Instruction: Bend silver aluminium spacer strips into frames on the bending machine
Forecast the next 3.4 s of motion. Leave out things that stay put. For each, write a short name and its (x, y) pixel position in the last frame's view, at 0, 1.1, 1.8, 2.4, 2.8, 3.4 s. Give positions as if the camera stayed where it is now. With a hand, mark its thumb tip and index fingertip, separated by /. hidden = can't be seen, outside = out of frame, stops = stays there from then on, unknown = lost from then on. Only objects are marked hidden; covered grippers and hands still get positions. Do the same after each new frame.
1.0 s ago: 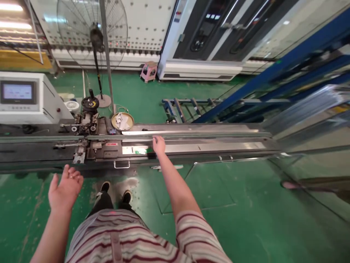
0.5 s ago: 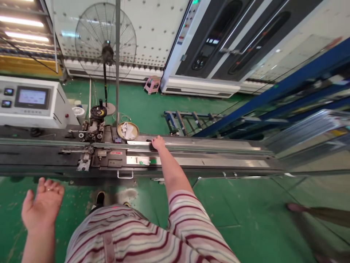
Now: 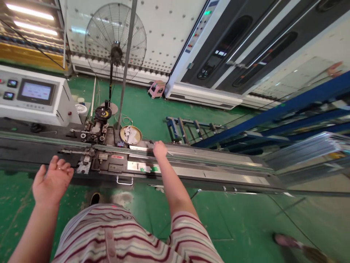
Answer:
slim black hand tool: (157, 145) (110, 162) (89, 179) (68, 197) (73, 192) (119, 163)
left hand: (43, 166)/(53, 157) (51, 161)/(65, 146) (27, 176)/(44, 153) (28, 176)/(43, 155) (31, 174)/(47, 154) (28, 172)/(44, 155)
right hand: (158, 143)/(157, 144) (108, 171)/(99, 168) unknown

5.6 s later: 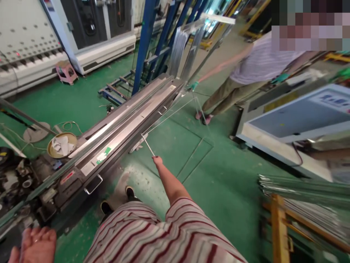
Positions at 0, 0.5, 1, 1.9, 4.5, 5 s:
silver aluminium spacer frame: (174, 140) (205, 143) (212, 140) (199, 114) (134, 106) (130, 84)
right hand: (153, 156)/(154, 158) (157, 160)/(158, 162) (176, 163)/(175, 164) (176, 117)/(173, 117) (115, 125)/(116, 124) unknown

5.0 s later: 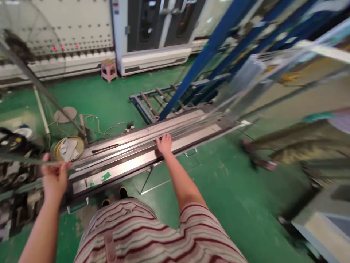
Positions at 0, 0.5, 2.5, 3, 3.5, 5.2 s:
silver aluminium spacer frame: (148, 140) (133, 147) outside outside outside (97, 168)
left hand: (67, 166)/(51, 155) (68, 160)/(58, 152) outside outside outside (17, 183)/(1, 176)

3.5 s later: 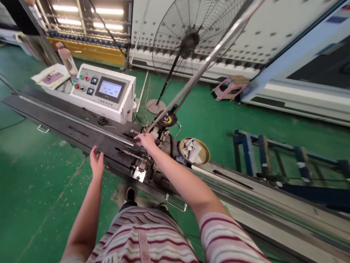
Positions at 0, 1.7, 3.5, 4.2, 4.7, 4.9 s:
silver aluminium spacer frame: (90, 126) (295, 214) (163, 151) (106, 137) (82, 125) (100, 133)
left hand: (103, 153)/(96, 146) (229, 164)/(216, 146) (140, 175)/(128, 167) (98, 184)/(94, 180) (97, 165)/(92, 160) (110, 144)/(104, 141)
right hand: (138, 137)/(134, 139) (339, 229)/outside (264, 186)/(254, 187) (168, 154)/(164, 155) (136, 138)/(134, 139) (157, 142)/(153, 144)

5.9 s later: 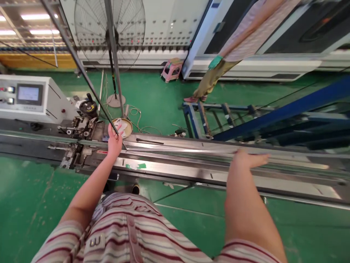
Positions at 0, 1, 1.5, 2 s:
silver aluminium spacer frame: (186, 153) (105, 144) (116, 142) (72, 138)
left hand: (123, 134)/(110, 122) (55, 127)/(46, 118) unknown
right hand: (236, 148)/(268, 155) (145, 147)/(154, 149) (155, 142)/(173, 143) (132, 138)/(130, 140)

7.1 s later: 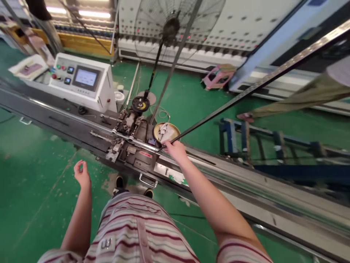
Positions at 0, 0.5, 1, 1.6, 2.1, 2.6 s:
silver aluminium spacer frame: (98, 126) (72, 123) (42, 120) (18, 204) outside outside
left hand: (85, 163)/(84, 163) (67, 169)/(68, 169) (58, 173)/(60, 172) outside unknown

